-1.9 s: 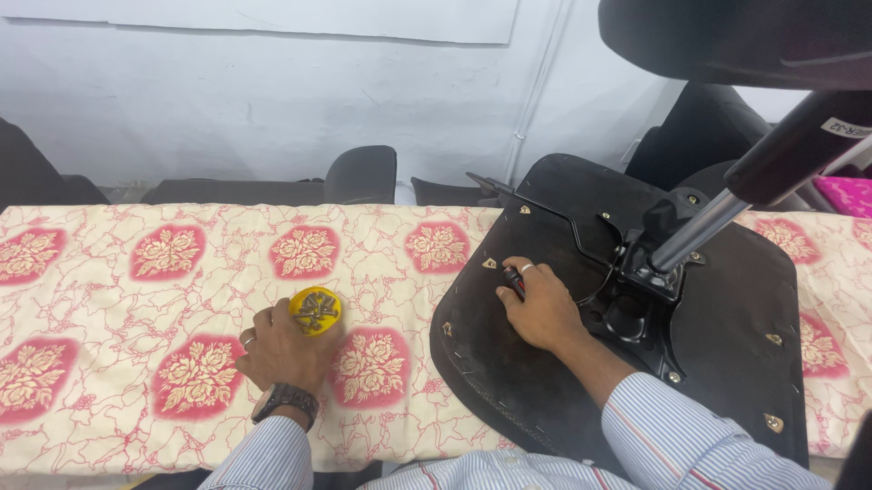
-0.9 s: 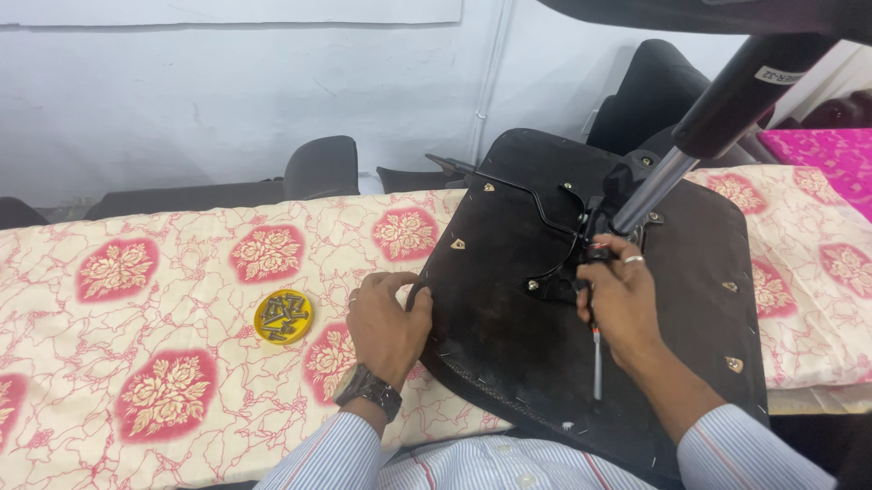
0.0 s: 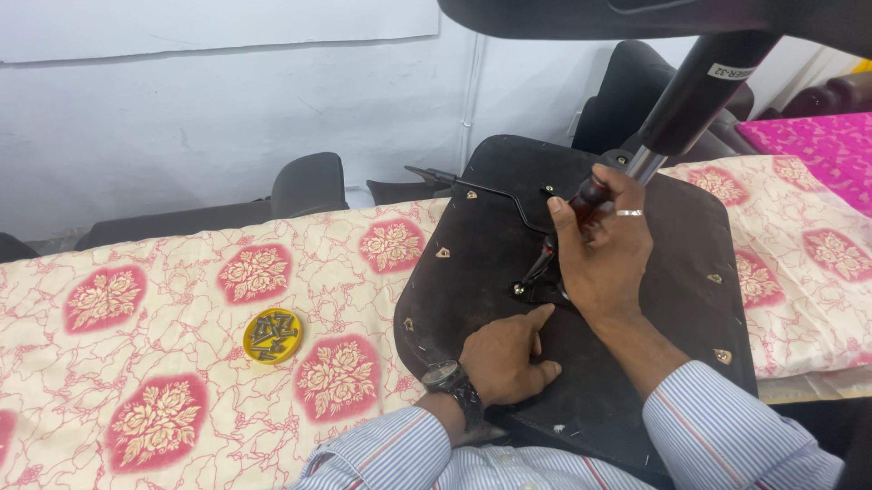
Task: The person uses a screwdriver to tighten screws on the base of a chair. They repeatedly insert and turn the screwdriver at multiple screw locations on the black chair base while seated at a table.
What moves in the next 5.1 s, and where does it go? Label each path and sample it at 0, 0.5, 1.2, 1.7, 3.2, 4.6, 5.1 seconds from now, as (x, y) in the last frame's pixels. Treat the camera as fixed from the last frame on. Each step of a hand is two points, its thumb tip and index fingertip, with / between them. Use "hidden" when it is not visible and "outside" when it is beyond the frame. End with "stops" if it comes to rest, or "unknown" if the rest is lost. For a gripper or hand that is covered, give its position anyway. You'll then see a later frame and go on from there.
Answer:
red and black screwdriver: (565, 226) (555, 230) (555, 236) (554, 233) (553, 240) (549, 236) (549, 243)
left hand: (552, 373)/(545, 308) (512, 303)/(514, 262) (520, 298)/(517, 287) (516, 294)/(523, 286) (518, 292)/(520, 284) stops
right hand: (556, 202)/(594, 169) (556, 212)/(572, 175) (561, 208)/(575, 172) (563, 216)/(575, 179) (561, 226)/(572, 182) (552, 205)/(563, 170) (553, 240)/(595, 234)

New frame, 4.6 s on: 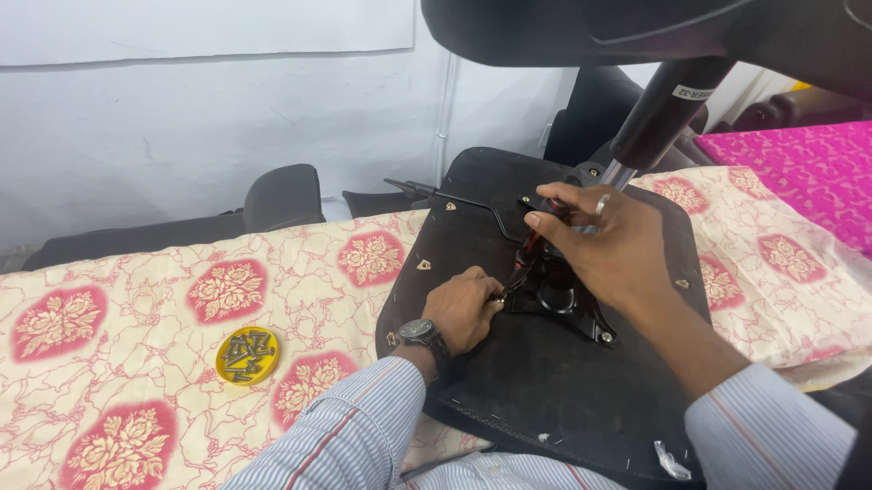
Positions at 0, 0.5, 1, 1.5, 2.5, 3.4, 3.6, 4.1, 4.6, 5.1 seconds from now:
red and black screwdriver: (531, 248) (530, 254) (513, 252) (528, 265) (529, 262) (537, 267) (534, 262) (546, 263) (544, 258) (429, 299)
left hand: (497, 304)/(499, 297) (496, 302)/(498, 293) (491, 301)/(495, 295) (489, 302)/(496, 293) (487, 296)/(467, 305) (492, 294)/(470, 300) (488, 294)/(466, 300) (484, 294)/(475, 298) (480, 264)/(479, 289) (430, 259)/(443, 285)
right hand: (534, 218)/(543, 184) (535, 251)/(575, 245) (532, 251)/(528, 242) (527, 259)/(570, 258) (532, 265)/(553, 263) (538, 266)/(580, 267) (542, 267)/(570, 260) (560, 274)/(565, 262) (546, 268)/(560, 292) (480, 284)/(504, 295)

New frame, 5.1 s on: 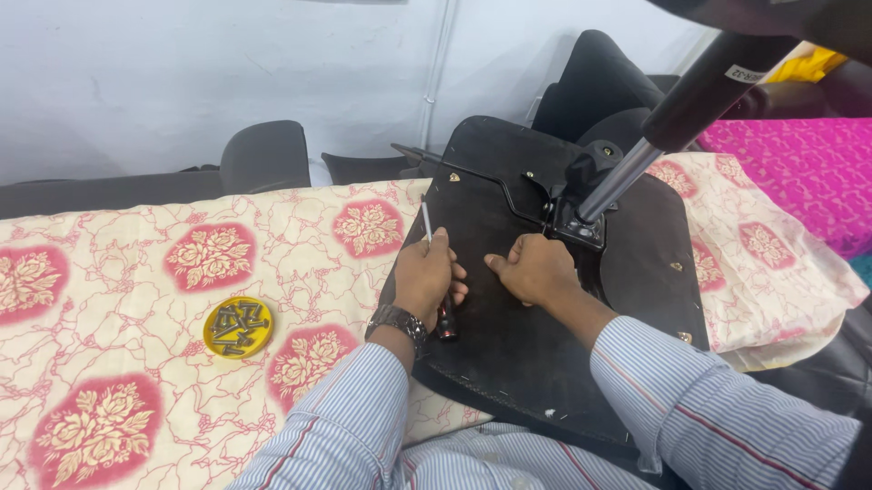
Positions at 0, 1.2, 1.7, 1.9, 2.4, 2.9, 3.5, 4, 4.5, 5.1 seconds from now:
red and black screwdriver: (437, 272) (442, 275) (442, 269) (440, 271) (436, 272) (430, 284) (429, 284) (441, 282) (559, 262) (625, 256)
left hand: (440, 230)/(452, 258) (438, 229)/(454, 255) (434, 229)/(452, 255) (433, 229)/(452, 256) (433, 229)/(449, 255) (438, 244)/(447, 259) (443, 247)/(451, 262) (443, 242)/(456, 260) (499, 235)/(500, 256) (521, 285)/(513, 279)
right hand: (490, 259)/(514, 271) (502, 270)/(521, 275) (495, 269)/(513, 285) (497, 272)/(513, 290) (498, 272)/(516, 282) (500, 273)/(511, 277) (504, 273)/(516, 284) (503, 273)/(526, 284) (586, 280)/(566, 271) (644, 256)/(641, 255)

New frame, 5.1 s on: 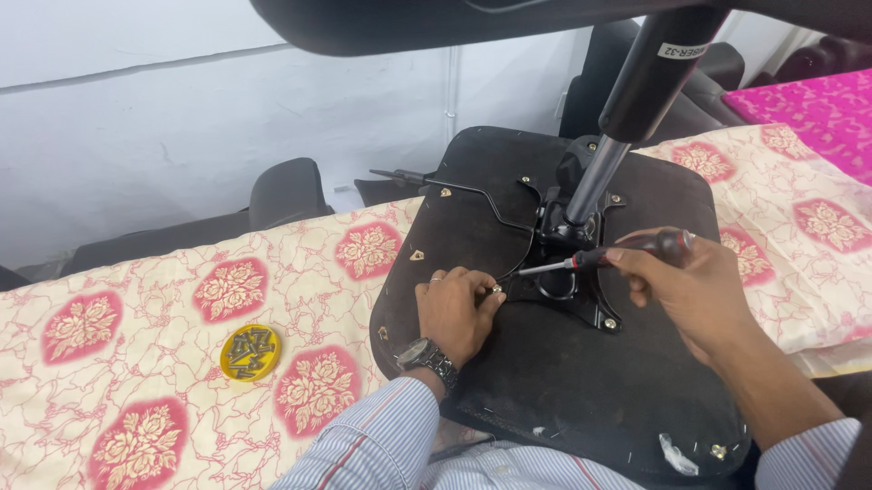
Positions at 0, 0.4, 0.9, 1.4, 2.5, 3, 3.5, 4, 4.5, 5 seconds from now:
red and black screwdriver: (599, 256) (564, 250) (555, 240) (519, 219) (511, 227) (515, 224) (524, 223) (527, 220) (515, 226) (523, 221)
right hand: (617, 254)/(619, 253) (564, 245)/(571, 250) (557, 227)/(585, 248) (496, 212)/(532, 159) (502, 222)/(503, 168) (511, 209)/(513, 161) (525, 212)/(522, 163) (527, 208)/(536, 157) (511, 216)/(525, 168) (525, 209)/(533, 161)

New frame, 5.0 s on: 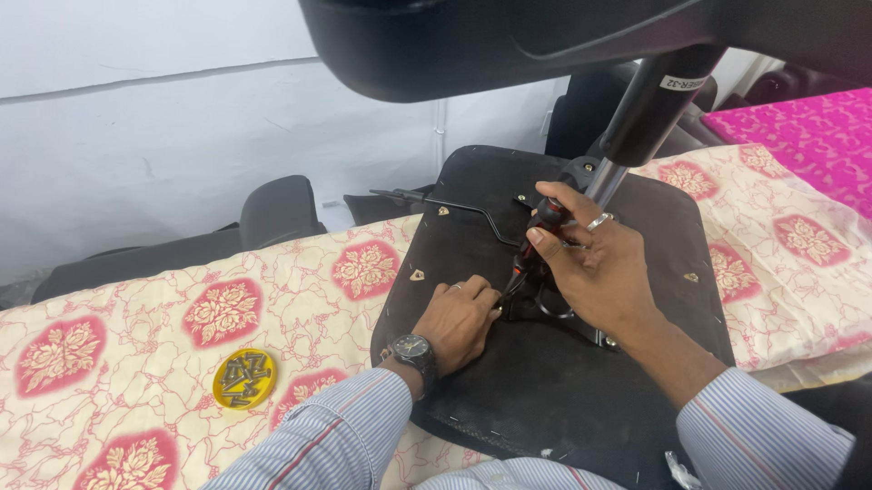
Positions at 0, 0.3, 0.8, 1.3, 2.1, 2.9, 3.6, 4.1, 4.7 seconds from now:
left hand: (495, 313)/(495, 304) (495, 312)/(497, 298) (496, 312)/(498, 299) (495, 311)/(498, 299) (509, 289)/(520, 248) (539, 274)/(530, 252) (526, 272)/(520, 254) (535, 276)/(523, 259) (528, 271)/(527, 257)
right hand: (534, 236)/(540, 188) (518, 241)/(536, 196) (530, 243)/(534, 196) (527, 242)/(535, 196) (517, 236)/(524, 192) (523, 236)/(530, 195) (517, 227)/(523, 188) (522, 236)/(519, 200) (518, 241)/(518, 198)

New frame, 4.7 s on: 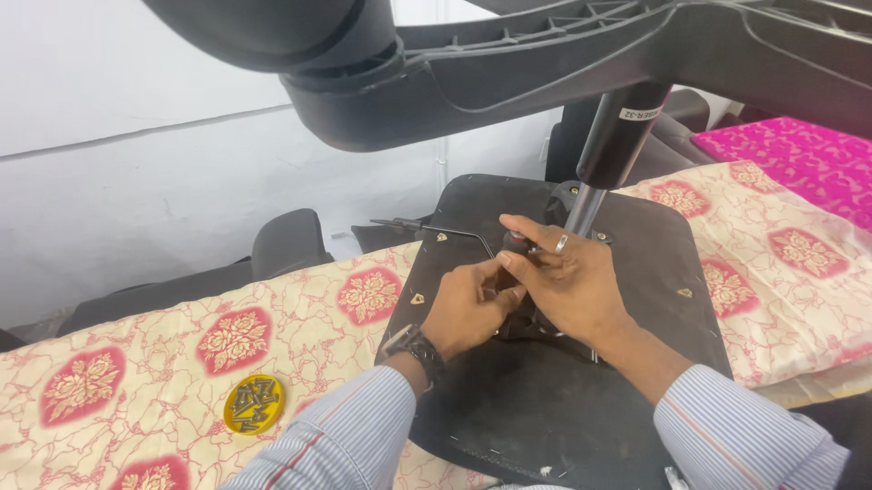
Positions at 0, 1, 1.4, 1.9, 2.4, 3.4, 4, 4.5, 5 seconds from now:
left hand: (517, 290)/(516, 277) (517, 289)/(506, 272) (511, 291)/(504, 281) (524, 288)/(514, 281) (533, 286)/(513, 273) (525, 295)/(504, 283) (536, 297)/(509, 284) (526, 296)/(516, 287) (522, 298)/(509, 284)
right hand: (503, 261)/(501, 221) (500, 257)/(502, 216) (494, 254)/(495, 219) (504, 258)/(506, 215) (499, 250)/(506, 214) (499, 247)/(499, 208) (521, 255)/(517, 213) (516, 257)/(507, 209) (506, 270)/(497, 217)

